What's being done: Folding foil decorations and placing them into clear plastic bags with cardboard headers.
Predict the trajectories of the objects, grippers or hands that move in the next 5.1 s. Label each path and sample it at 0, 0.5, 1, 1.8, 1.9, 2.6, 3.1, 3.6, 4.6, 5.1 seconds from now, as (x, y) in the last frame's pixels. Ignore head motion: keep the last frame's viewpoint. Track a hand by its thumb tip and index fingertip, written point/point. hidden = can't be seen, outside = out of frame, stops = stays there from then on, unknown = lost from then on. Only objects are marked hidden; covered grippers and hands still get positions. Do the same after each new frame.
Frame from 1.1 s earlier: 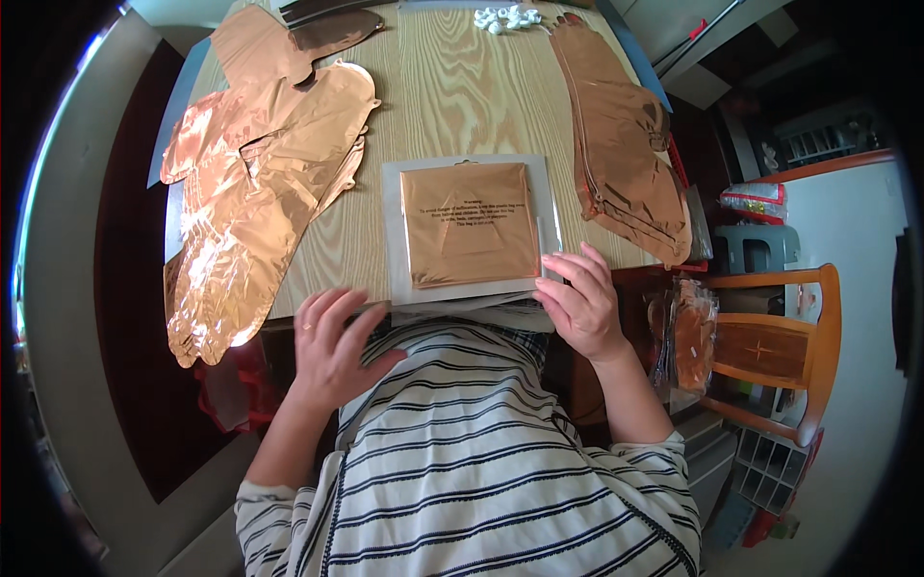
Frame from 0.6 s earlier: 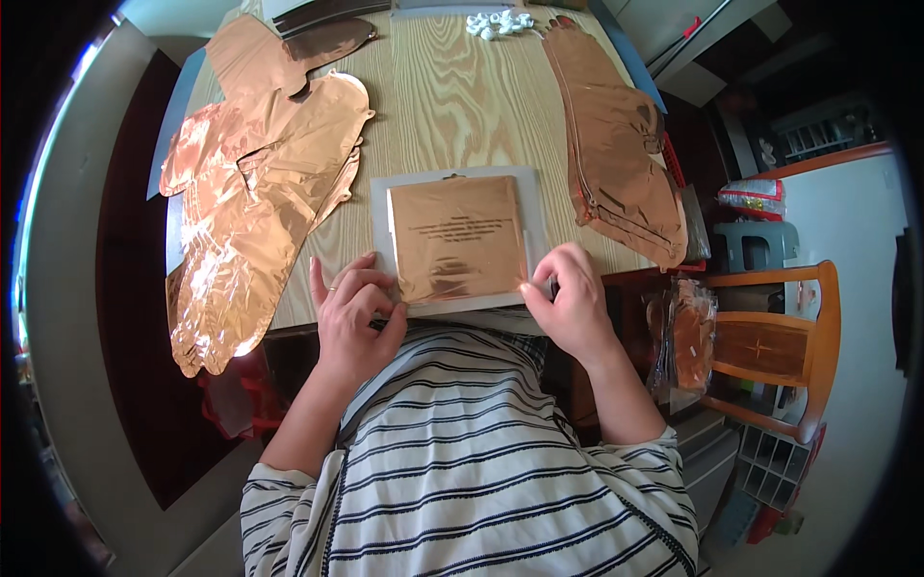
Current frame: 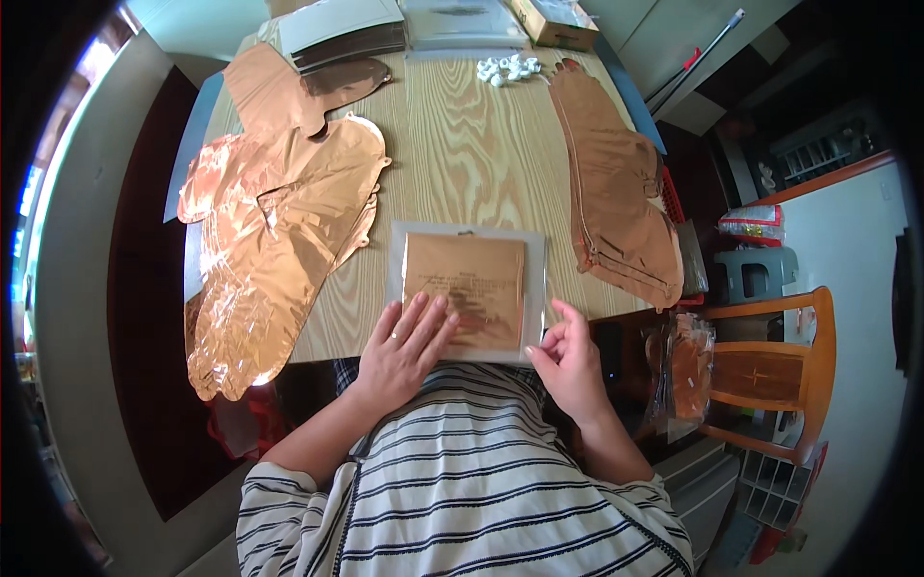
clear bag with folded copper foil and card: (466, 291) (502, 251) (515, 233) (674, 224) (686, 258) (693, 252) hidden hidden hidden hidden
copper foil letter A balloon: (282, 238) (282, 238) (282, 238) (282, 238) (282, 238) (283, 219) (282, 225) (276, 236) (265, 235) (260, 150)
left hand: (432, 349)/(452, 315) (436, 337)/(427, 291) (445, 248)/(437, 202) (372, 287)/(380, 262) (368, 293)/(376, 275) (277, 276)/(272, 278) (323, 261)/(314, 250) (282, 371)/(281, 356) (290, 337)/(275, 317) (254, 297)/(246, 270)
right hand: (535, 345)/(559, 299) (594, 247)/(578, 236) (604, 214)/(594, 205) (700, 262)/(698, 259) (670, 266)/(667, 263) (697, 275)/(700, 271) (452, 256)/(436, 229) (348, 256)/(334, 218) (261, 278)/(275, 284) (335, 118)/(325, 117)

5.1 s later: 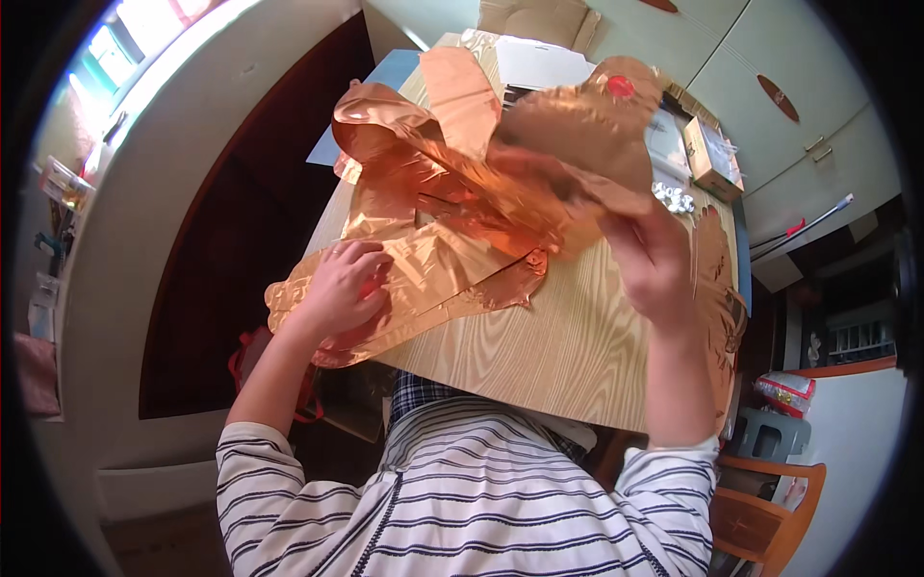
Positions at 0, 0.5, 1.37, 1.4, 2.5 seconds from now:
copper foil letter A balloon: (498, 180) (502, 248) (563, 310) (565, 309) (603, 316)
long folded copper foil balloon: (718, 310) (718, 310) (718, 310) (718, 310) (695, 314)
left hand: (386, 288)/(388, 260) (437, 198)/(416, 143) (457, 198)/(454, 172) (465, 203)/(464, 174) (668, 282)/(679, 265)
right hand: (599, 213)/(590, 205) (591, 352)/(585, 345) (611, 363)/(621, 305) (610, 360)/(621, 302) (700, 256)/(702, 265)

